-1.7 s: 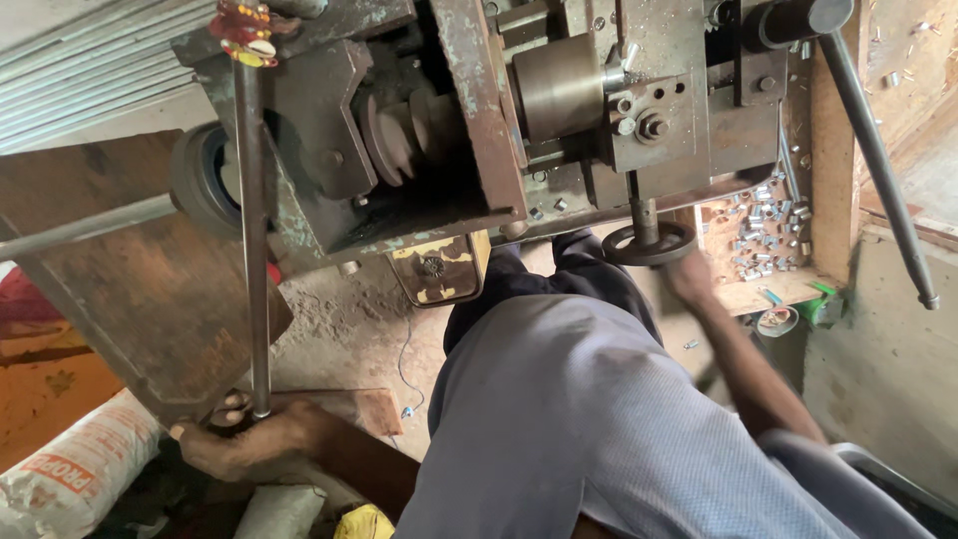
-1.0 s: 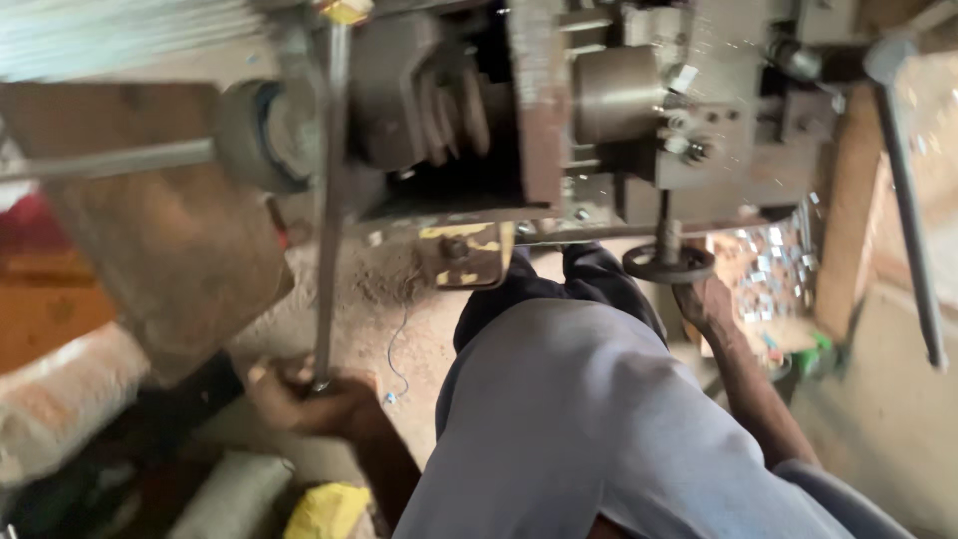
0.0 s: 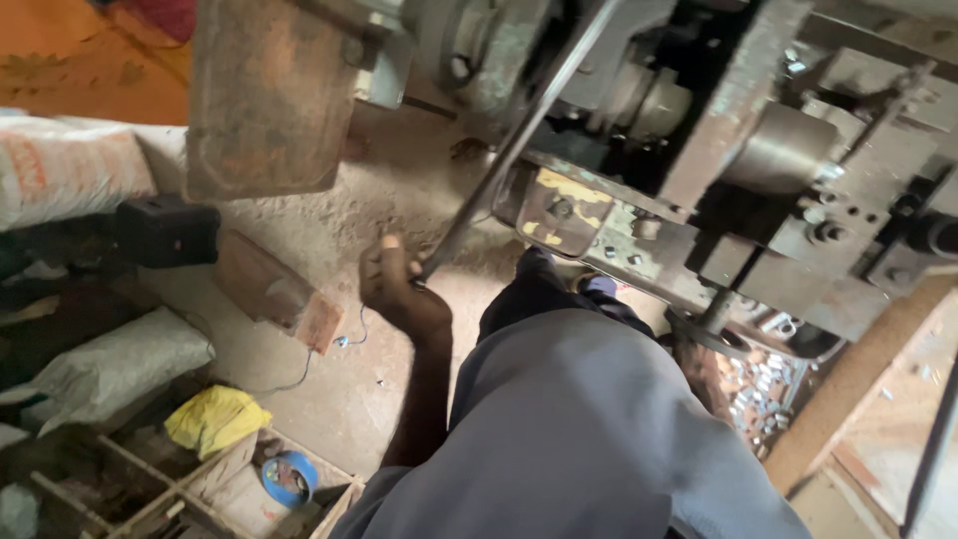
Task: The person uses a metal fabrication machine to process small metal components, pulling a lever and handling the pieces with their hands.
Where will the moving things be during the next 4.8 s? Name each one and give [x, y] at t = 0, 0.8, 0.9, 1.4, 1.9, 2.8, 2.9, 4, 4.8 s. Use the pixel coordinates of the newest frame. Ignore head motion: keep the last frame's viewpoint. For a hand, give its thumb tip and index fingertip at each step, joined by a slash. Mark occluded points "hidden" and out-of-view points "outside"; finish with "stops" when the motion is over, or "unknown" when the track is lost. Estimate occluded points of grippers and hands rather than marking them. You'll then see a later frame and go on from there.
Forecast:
long steel lever with red and yellow decoration: [512, 141] [496, 118] [485, 114] [449, 112] [410, 111] [449, 102] [455, 103] [444, 105] [454, 108]
round metal handwheel: [708, 332] [688, 335] stops
left hand: [390, 244]/[400, 252] [401, 242]/[379, 228] [381, 242]/[363, 224] [308, 235]/[307, 211] [248, 223]/[279, 220] [376, 210]/[310, 194] [383, 204]/[321, 193] [316, 208]/[317, 205] [346, 212]/[308, 205]
right hand: [661, 322]/[654, 310] [665, 332]/[655, 322] [661, 331]/[654, 322] [654, 340]/[651, 327] [697, 371]/[681, 366] [757, 365]/[702, 383] [760, 366]/[707, 385] [660, 330]/[645, 340] [658, 337]/[659, 335]

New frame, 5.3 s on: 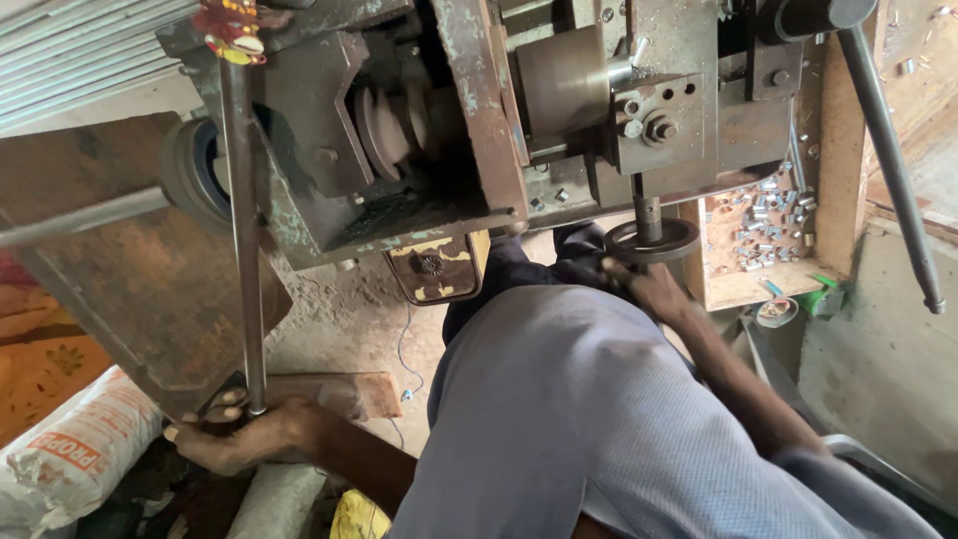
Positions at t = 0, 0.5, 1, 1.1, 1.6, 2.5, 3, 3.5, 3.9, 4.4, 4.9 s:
left hand: [187, 429]/[206, 406] [183, 444]/[215, 416] [185, 445]/[215, 417] [190, 440]/[213, 411] [176, 442]/[211, 411] [183, 455]/[215, 422] [178, 453]/[208, 419] [184, 449]/[214, 420] [182, 440]/[206, 412] [207, 442]/[207, 424] [186, 438]/[209, 410]
right hand: [628, 259]/[627, 251] [728, 223]/[679, 253] [735, 216]/[669, 228] [718, 223]/[665, 228] [673, 256]/[662, 259] [644, 247]/[646, 233] [728, 223]/[674, 229] [732, 218]/[672, 232] [616, 247]/[615, 247] [634, 242]/[623, 238] [665, 253]/[654, 243]

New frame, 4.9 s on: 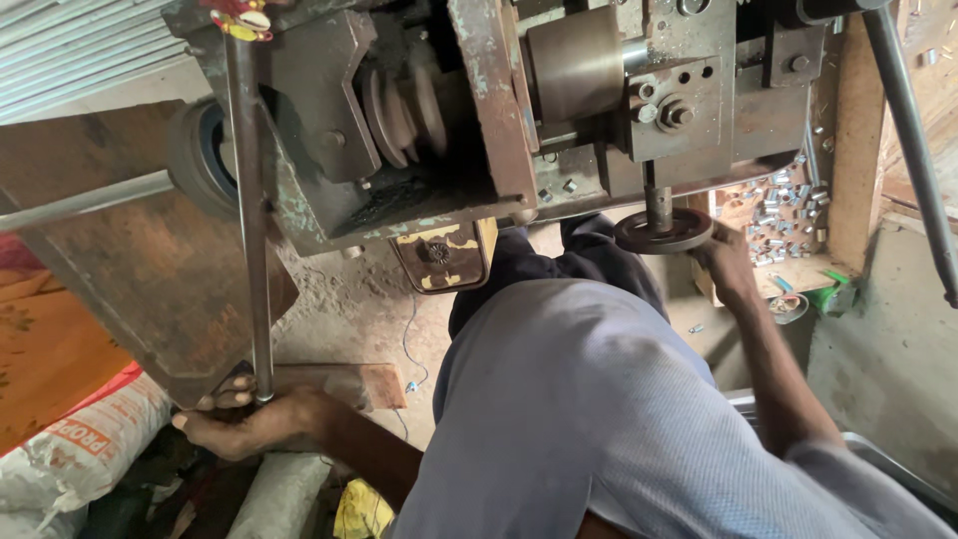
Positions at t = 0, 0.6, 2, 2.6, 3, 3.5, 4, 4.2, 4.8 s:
left hand: [188, 420]/[211, 393] [189, 429]/[215, 398] [228, 425]/[213, 418] [191, 428]/[212, 398] [188, 425]/[216, 400] [200, 418]/[211, 397] [232, 384]/[193, 399] [231, 390]/[183, 421] [187, 428]/[217, 397]
right hand: [673, 247]/[662, 237] [746, 215]/[688, 222] [646, 242]/[636, 228] [652, 239]/[650, 226] [739, 216]/[684, 220] [745, 211]/[684, 227] [635, 236]/[633, 238] [674, 254]/[657, 268] [645, 261]/[637, 262]

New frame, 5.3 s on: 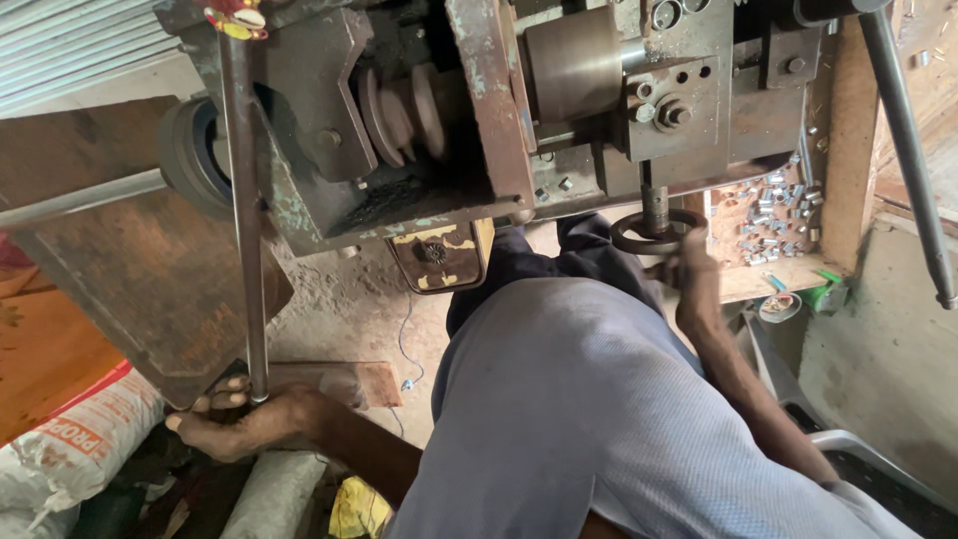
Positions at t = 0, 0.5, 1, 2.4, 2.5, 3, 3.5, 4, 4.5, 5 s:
left hand: [175, 431]/[215, 404] [174, 432]/[219, 407] [177, 434]/[217, 404] [192, 432]/[211, 398] [185, 433]/[215, 401] [182, 431]/[215, 397] [174, 426]/[211, 402] [207, 414]/[191, 424] [177, 425]/[212, 396] [186, 429]/[212, 406]
right hand: [686, 233]/[661, 237] [743, 210]/[681, 226] [637, 238]/[638, 249] [643, 247]/[634, 263] [698, 223]/[668, 230] [743, 208]/[681, 218] [629, 242]/[627, 247] [626, 251]/[624, 261] [653, 257]/[643, 262] [708, 221]/[671, 224]

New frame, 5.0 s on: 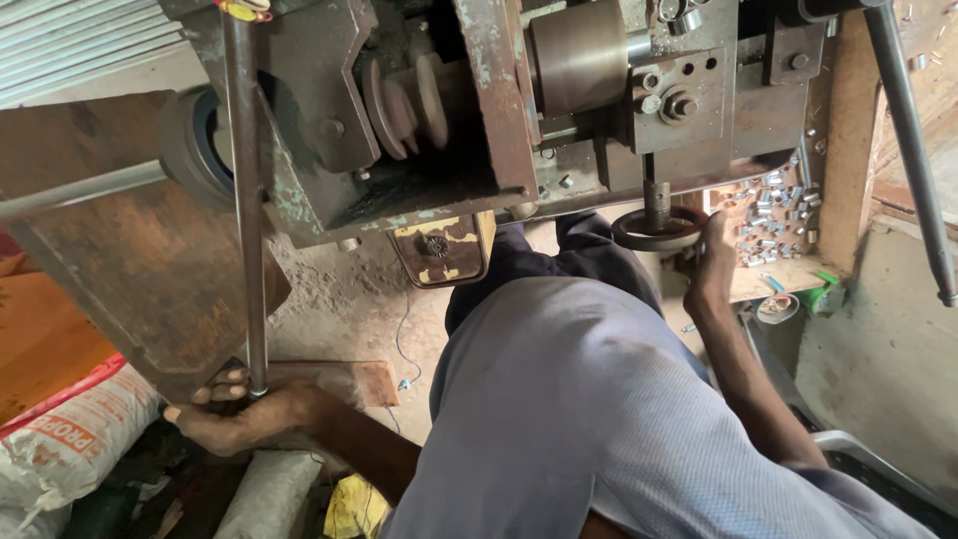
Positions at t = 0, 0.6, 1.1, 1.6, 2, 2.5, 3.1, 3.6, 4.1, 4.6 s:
left hand: [186, 421]/[212, 398] [214, 382]/[184, 392] [221, 371]/[170, 403] [245, 377]/[195, 413] [208, 389]/[177, 401] [223, 375]/[174, 411] [224, 375]/[171, 403] [217, 383]/[194, 383] [242, 373]/[197, 411] [171, 413]/[209, 385]
right hand: [712, 219]/[673, 222] [742, 202]/[682, 215] [653, 233]/[650, 232] [650, 235]/[640, 230] [674, 242]/[662, 247] [737, 212]/[685, 213] [750, 202]/[685, 213] [637, 232]/[630, 227] [643, 225]/[644, 218] [669, 233]/[662, 218]

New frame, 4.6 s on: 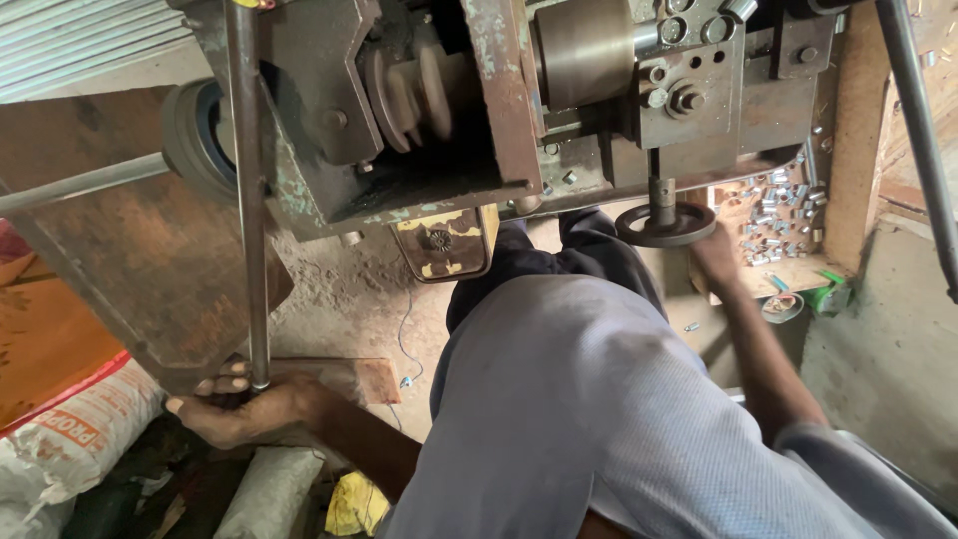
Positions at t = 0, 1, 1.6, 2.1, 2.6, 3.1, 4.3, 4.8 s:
left hand: [173, 409]/[212, 382] [185, 415]/[216, 384] [228, 368]/[169, 400] [227, 374]/[190, 395] [202, 382]/[181, 399] [232, 365]/[176, 404] [239, 372]/[186, 411] [223, 367]/[170, 399]
right hand: [673, 233]/[667, 218] [749, 203]/[684, 215] [691, 238]/[677, 234] [640, 231]/[638, 227] [638, 242]/[639, 234] [752, 202]/[690, 211] [634, 241]/[627, 240] [673, 241]/[659, 244]

